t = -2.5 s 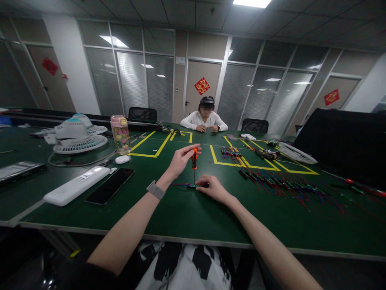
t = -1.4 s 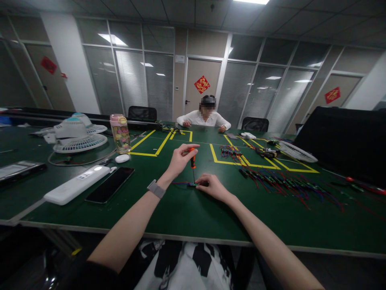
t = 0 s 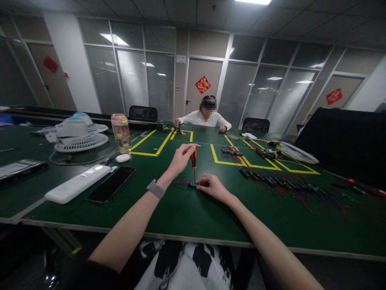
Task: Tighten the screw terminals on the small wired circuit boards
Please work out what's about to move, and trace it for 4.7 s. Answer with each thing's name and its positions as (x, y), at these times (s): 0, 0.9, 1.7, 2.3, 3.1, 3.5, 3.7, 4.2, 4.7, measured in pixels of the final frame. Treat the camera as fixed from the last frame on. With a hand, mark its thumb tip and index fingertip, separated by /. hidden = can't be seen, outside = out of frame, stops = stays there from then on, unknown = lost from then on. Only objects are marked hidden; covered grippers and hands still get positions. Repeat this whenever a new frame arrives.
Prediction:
left hand: (195, 147)/(200, 147) (197, 151)/(202, 146) (198, 152)/(203, 145) (201, 154)/(203, 148) (199, 152)/(200, 147) stops

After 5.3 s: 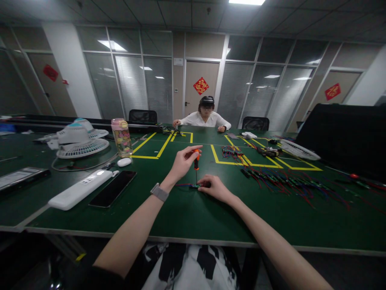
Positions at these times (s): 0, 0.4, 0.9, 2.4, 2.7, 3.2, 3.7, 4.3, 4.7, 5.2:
right hand: (199, 190)/(197, 185) (199, 189)/(198, 186) (199, 188)/(199, 186) (201, 188)/(200, 186) (201, 188)/(200, 186) (209, 190)/(199, 187) (203, 188)/(199, 187) stops

